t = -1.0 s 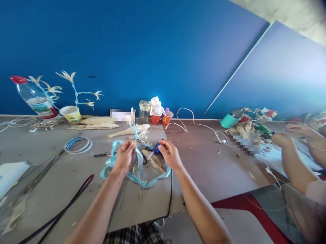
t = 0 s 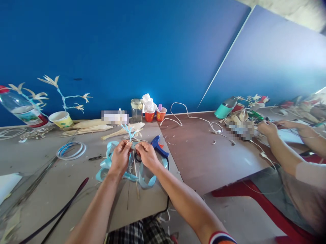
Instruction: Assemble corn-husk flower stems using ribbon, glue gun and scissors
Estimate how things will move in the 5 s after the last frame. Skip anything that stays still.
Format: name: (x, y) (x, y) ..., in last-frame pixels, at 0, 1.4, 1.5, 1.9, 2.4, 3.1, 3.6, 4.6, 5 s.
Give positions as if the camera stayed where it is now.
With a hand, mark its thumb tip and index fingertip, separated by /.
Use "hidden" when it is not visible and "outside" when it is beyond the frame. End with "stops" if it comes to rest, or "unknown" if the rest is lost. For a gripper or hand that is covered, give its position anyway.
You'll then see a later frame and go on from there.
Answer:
black-handled scissors: (138, 155) (138, 155) (138, 155) (140, 154) (141, 145) (145, 143) (145, 146) (150, 146) (139, 161)
ribbon-wrapped corn-husk flower stem: (131, 137) (122, 134) (121, 133) (123, 134) (123, 133) (116, 133) (119, 134) (110, 134) (112, 133)
light blue ribbon: (128, 171) (136, 161) stops
dried corn husk piece: (148, 158) (148, 158) (148, 158) hidden hidden (150, 153) (145, 178) stops
right hand: (137, 144)/(138, 152) (148, 146)/(151, 149) (146, 147)/(148, 149) (140, 155)/(143, 149) (142, 148)/(142, 145) (143, 145)/(139, 147) (143, 143)/(143, 148) (163, 149)/(141, 151) (143, 156)/(134, 167)

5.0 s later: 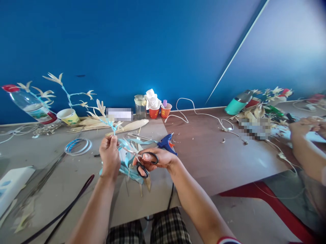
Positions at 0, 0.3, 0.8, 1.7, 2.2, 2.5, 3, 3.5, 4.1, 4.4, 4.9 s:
black-handled scissors: (141, 160) (137, 157) (132, 158) (134, 159) (143, 142) (143, 147) (143, 150) (144, 150) hidden hidden hidden
ribbon-wrapped corn-husk flower stem: (114, 131) (115, 130) (114, 131) (112, 132) (116, 131) (120, 132) (124, 132) (126, 132) (136, 135) stops
light blue ribbon: (126, 162) (126, 162) (126, 158) (125, 160) (134, 162) stops
left hand: (116, 136)/(116, 138) (117, 136)/(118, 138) (117, 136)/(117, 139) (116, 135)/(115, 140) (118, 136)/(117, 140) (122, 137)/(121, 139) (125, 138)/(125, 140) (127, 138)/(127, 140) (135, 141)/(135, 143) (136, 141)/(135, 142) (139, 141)/(138, 143)
right hand: (145, 156)/(136, 166) (135, 158)/(133, 164) (125, 167)/(128, 160) (130, 168)/(133, 164) (141, 149)/(144, 143) (144, 150)/(148, 140) (144, 152)/(142, 147) (142, 151)/(142, 154) (140, 146)/(138, 147) (141, 145)/(140, 146) (138, 146)/(144, 147)

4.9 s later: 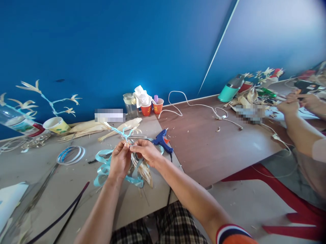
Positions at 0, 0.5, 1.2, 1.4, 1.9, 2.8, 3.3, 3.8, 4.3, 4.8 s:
ribbon-wrapped corn-husk flower stem: (125, 137) (123, 138) (124, 138) (123, 138) (127, 138) (125, 139) (120, 143) (117, 140) (122, 140) (128, 137)
left hand: (130, 142)/(129, 144) (128, 143)/(127, 145) (128, 143)/(128, 144) (127, 142)/(130, 143) (131, 143)/(129, 145) (125, 141)/(126, 147) (118, 140)/(118, 145) (116, 140)/(118, 145) (120, 140)/(124, 144) (130, 143)/(130, 143)
right hand: (129, 147)/(137, 147) (129, 147)/(136, 150) (127, 149)/(132, 152) (128, 148)/(133, 152) (132, 149)/(132, 153) (131, 153)/(131, 156) (126, 154)/(129, 158) (124, 155)/(128, 159) (127, 156)/(132, 157) (134, 150)/(136, 155)

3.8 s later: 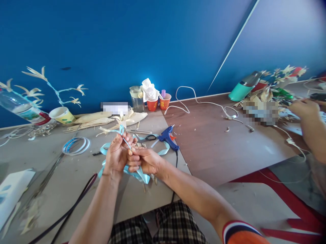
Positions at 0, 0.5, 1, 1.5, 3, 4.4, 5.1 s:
ribbon-wrapped corn-husk flower stem: (123, 134) (128, 134) (134, 132) (125, 132) (128, 134) (130, 132) (130, 132)
left hand: (122, 134)/(124, 139) (126, 134)/(130, 139) (136, 138)/(136, 138) (131, 136)/(128, 138) (130, 135)/(129, 138) stops
right hand: (130, 150)/(133, 155) (132, 151)/(138, 153) (140, 145)/(141, 151) (132, 145)/(133, 150) (138, 149)/(138, 152) (135, 146)/(135, 150) (133, 147)/(135, 150)

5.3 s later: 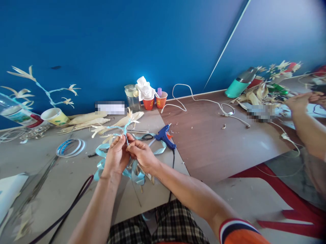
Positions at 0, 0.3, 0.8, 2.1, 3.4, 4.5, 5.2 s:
left hand: (126, 135)/(128, 137) (126, 135)/(130, 136) (131, 137)/(131, 143) (133, 140)/(132, 137) (127, 137)/(124, 137) (128, 139)/(126, 139) (131, 140)/(128, 139)
right hand: (128, 148)/(132, 151) (127, 148)/(131, 151) (131, 142)/(135, 147) (133, 140)/(136, 145) (139, 134)/(138, 132) (135, 145)/(138, 137) (157, 136)/(159, 130)

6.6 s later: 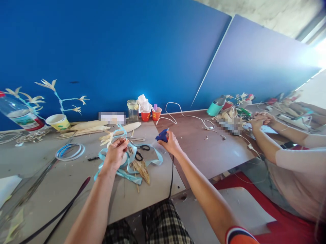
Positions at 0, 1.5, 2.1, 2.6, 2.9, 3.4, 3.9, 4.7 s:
black-handled scissors: (140, 150) (140, 153) (148, 146) (161, 155) (173, 133) (142, 161) (136, 153) (138, 149)
right hand: (159, 141)/(166, 131) (143, 155)/(142, 153) (145, 148)/(144, 146) (158, 155)/(158, 160) (173, 133)/(165, 138) (140, 162)/(136, 167) (130, 155)/(131, 161) (132, 153)/(131, 158)

